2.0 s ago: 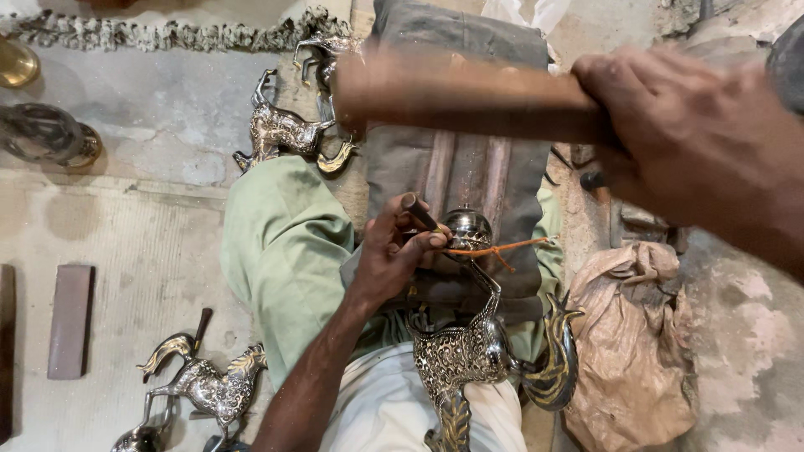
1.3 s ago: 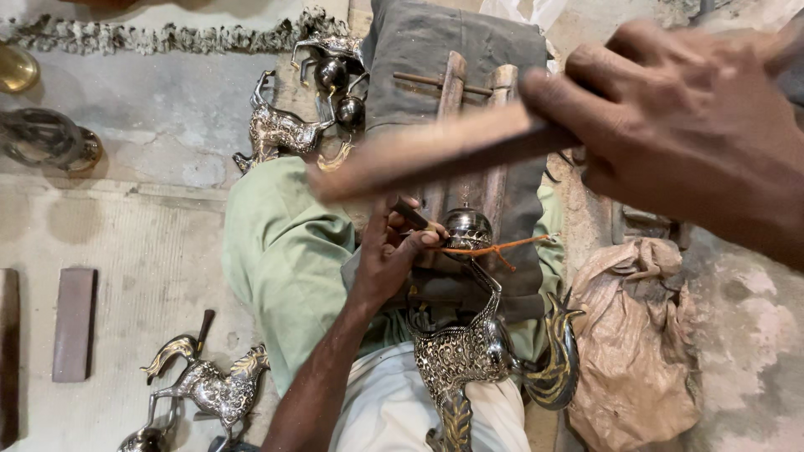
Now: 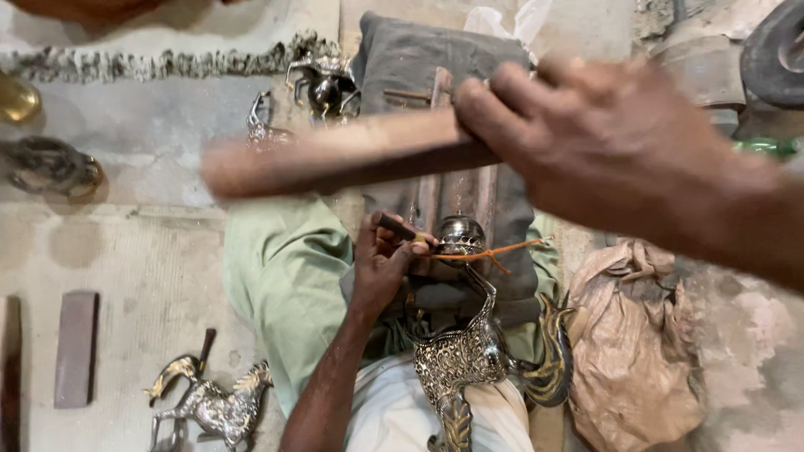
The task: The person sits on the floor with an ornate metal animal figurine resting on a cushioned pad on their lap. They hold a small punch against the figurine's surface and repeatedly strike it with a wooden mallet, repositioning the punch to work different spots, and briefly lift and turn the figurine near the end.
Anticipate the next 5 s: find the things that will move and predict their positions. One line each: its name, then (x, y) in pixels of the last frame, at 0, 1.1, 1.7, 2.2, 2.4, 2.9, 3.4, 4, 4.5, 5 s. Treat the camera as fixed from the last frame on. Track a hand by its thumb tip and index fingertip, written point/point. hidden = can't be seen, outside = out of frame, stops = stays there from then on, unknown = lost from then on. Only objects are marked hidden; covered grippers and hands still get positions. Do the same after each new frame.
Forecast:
wooden mallet stick: (452, 141) (575, 206) (578, 195) (581, 178) (582, 179) (580, 170) (586, 161) (591, 146) (532, 139) (517, 127)
small metal punch: (403, 230) (456, 211) (449, 209) (440, 212) (436, 214) (428, 211) (417, 214) (412, 212) (405, 209) (399, 208)
left hand: (417, 242)/(402, 223) (446, 231)/(463, 191) (433, 229)/(461, 191) (435, 234)/(450, 197) (435, 235)/(446, 202) (427, 234)/(437, 204) (419, 233)/(425, 205) (412, 229)/(417, 195) (409, 228)/(409, 198) (409, 225)/(404, 195)
right hand: (514, 143)/(484, 88) (606, 240)/(603, 185) (620, 224)/(611, 195) (615, 199)/(604, 159) (614, 193)/(601, 166) (608, 187)/(594, 166) (594, 171)/(573, 143) (581, 156)/(552, 117) (549, 155)/(504, 103) (555, 143)/(516, 116)

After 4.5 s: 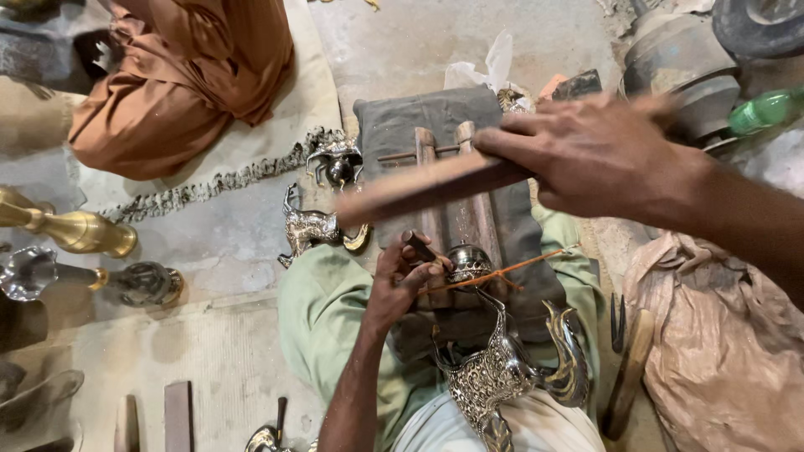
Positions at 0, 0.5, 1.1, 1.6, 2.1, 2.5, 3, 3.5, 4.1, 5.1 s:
wooden mallet stick: (509, 163) (493, 156) (491, 151) (486, 175) (535, 199) (576, 165) (570, 209) (576, 202) (578, 225) (566, 233)
small metal punch: (426, 251) (420, 252) (415, 253) (418, 260) (460, 226) (455, 229) (457, 233) (461, 234) stops
left hand: (434, 267)/(427, 241) (433, 265)/(422, 239) (429, 264)/(419, 243) (432, 268)/(419, 251) (462, 255)/(467, 214) (452, 255)/(458, 214) (457, 256)/(461, 215) (454, 257)/(466, 221) (442, 251)/(464, 232) (462, 251)/(466, 221)
right hand: (528, 172)/(475, 141) (529, 161)/(490, 148) (491, 159)/(450, 141) (495, 174)/(461, 158) (543, 230)/(538, 180) (580, 224)/(583, 178) (601, 230)/(581, 185) (588, 238)/(590, 207) (595, 252)/(592, 214) (588, 269)/(583, 221)

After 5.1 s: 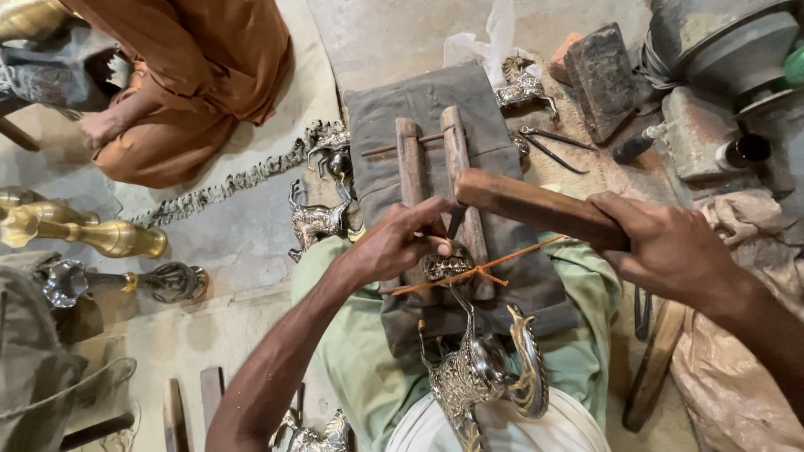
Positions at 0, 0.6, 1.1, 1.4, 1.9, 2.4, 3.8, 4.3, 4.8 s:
wooden mallet stick: (572, 217) (607, 181) (573, 228) (603, 212) (630, 216) (589, 240) (617, 208) (592, 237) (621, 236)
small metal punch: (455, 222) (465, 222) (466, 229) (475, 222) (479, 224) (477, 224) (484, 217) (487, 220) (493, 224)
left hand: (453, 244)/(456, 212) (462, 249)/(469, 212) (460, 252)/(478, 211) (460, 250)/(482, 211) (459, 244)/(486, 213) (460, 250)/(491, 211) (467, 245)/(476, 214) (468, 246)/(481, 213) (463, 248)/(491, 213)
right hand: (596, 255)/(590, 202) (581, 244)/(600, 205) (589, 267)/(596, 222) (593, 251)/(616, 214) (599, 262)/(629, 229) (596, 283)/(613, 238) (586, 259)/(605, 230) (588, 277)/(604, 239) (594, 271)/(617, 246)

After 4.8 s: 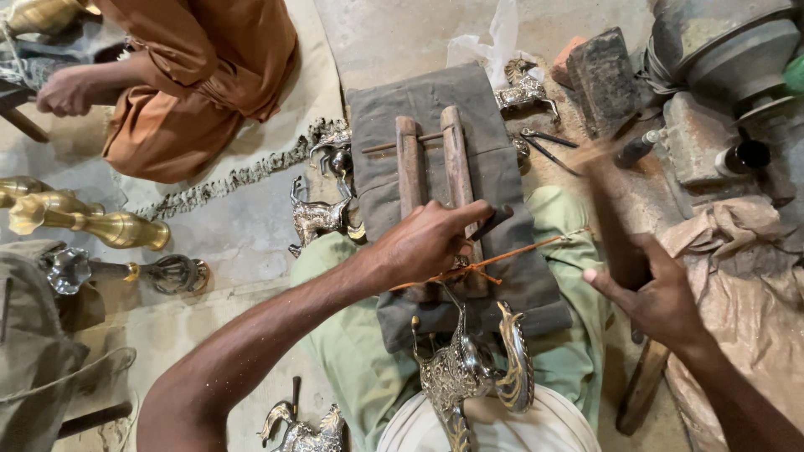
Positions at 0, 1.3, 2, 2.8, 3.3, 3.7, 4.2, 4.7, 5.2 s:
wooden mallet stick: (618, 239) (615, 265) (610, 264) (669, 103) (580, 148) (579, 125) (564, 117) (590, 153) (573, 162)
small metal punch: (490, 223) (499, 228) (489, 217) (453, 219) (451, 217) stops
left hand: (459, 246)/(488, 212) (470, 243)/(500, 218) (462, 238)/(492, 207) (448, 246)/(449, 218) (448, 244)/(453, 207) (443, 240)/(441, 198) (446, 243)/(444, 204) (446, 243)/(447, 203) (449, 243)/(451, 205)
right hand: (590, 273)/(614, 248) (581, 294)/(600, 269) (582, 295)/(604, 281) (621, 190)/(649, 146) (606, 181)/(601, 134) (594, 155)/(590, 106) (590, 157)/(581, 97) (595, 162)/(588, 131) (602, 174)/(578, 130)

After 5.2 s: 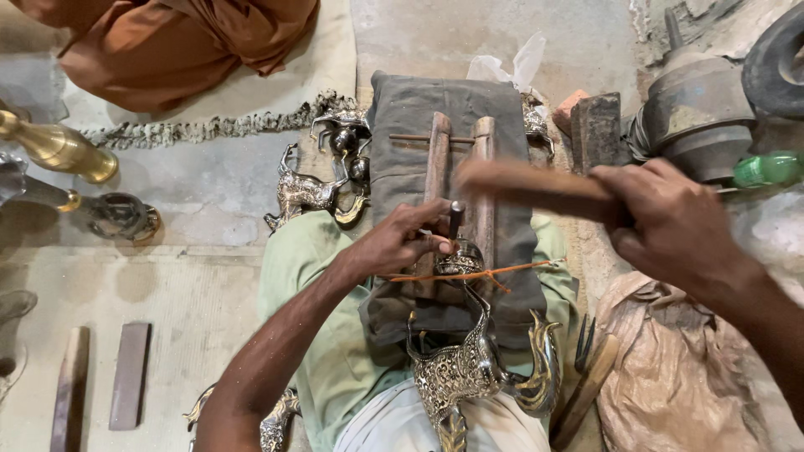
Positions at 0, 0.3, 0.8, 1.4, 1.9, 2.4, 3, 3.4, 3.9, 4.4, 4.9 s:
wooden mallet stick: (584, 198) (585, 198) (569, 220) (586, 283) (508, 326) (501, 334) (546, 306) (586, 290) (564, 294) (572, 284) (562, 285)
small metal punch: (454, 222) (456, 221) (451, 209) (379, 286) (391, 302) (399, 318) (490, 259) (495, 265) (491, 264) (487, 261) (479, 261)
ornate metal horse figurine on a ball: (457, 373) (457, 373) (457, 373) (460, 366) (446, 364) (441, 377) (451, 385) stops
left hand: (453, 248)/(461, 212) (451, 244)/(462, 206) (449, 234)/(456, 201) (392, 292)/(374, 276) (422, 318)/(395, 289) (417, 338)/(397, 303) (467, 280)/(500, 247) (461, 283)/(499, 250) (470, 292)/(494, 253) (462, 279)/(492, 249) (450, 277)/(490, 245)
right hand: (607, 215)/(595, 172) (608, 232)/(603, 180) (613, 248)/(599, 202) (548, 321)/(564, 297) (484, 339)/(490, 324) (477, 348)/(495, 329) (533, 349)/(552, 306) (559, 321)/(586, 284) (570, 340)/(581, 288) (582, 323)/(581, 274) (573, 311)/(576, 273)

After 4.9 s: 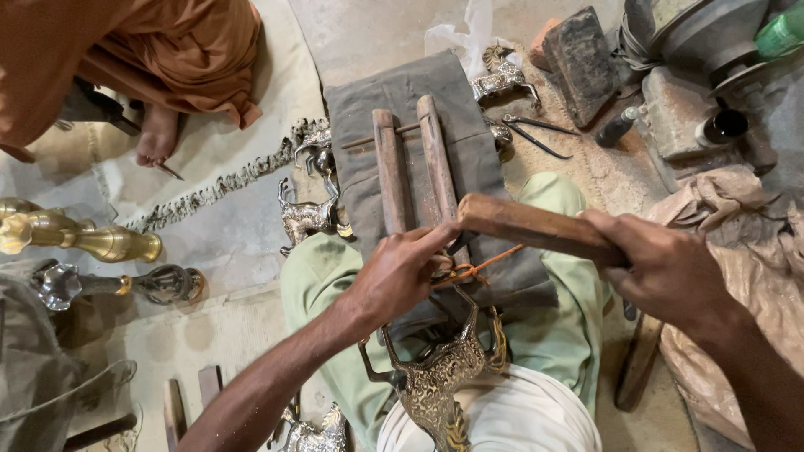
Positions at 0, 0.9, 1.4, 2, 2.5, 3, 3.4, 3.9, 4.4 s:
wooden mallet stick: (572, 236) (569, 229) (570, 219) (603, 178) (594, 156) (574, 153) (561, 172) (557, 167) (542, 162)
small metal punch: (457, 240) (449, 242) (447, 243) (445, 238) (440, 237) (432, 236) (426, 235) (423, 240) (418, 237)
left hand: (436, 263)/(462, 221) (431, 265)/(453, 223) (426, 266)/(447, 227) (417, 266)/(445, 227) (414, 264)/(438, 220) (418, 258)/(433, 222) (413, 256)/(423, 217) (423, 248)/(416, 238) (416, 252)/(416, 239)
right hand: (591, 259)/(583, 218) (598, 243)/(587, 207) (607, 230)/(586, 197) (591, 208)/(611, 164) (587, 194)/(610, 141) (583, 187)/(593, 139) (595, 176)/(564, 144) (588, 177)/(554, 140) (569, 166)/(533, 129)

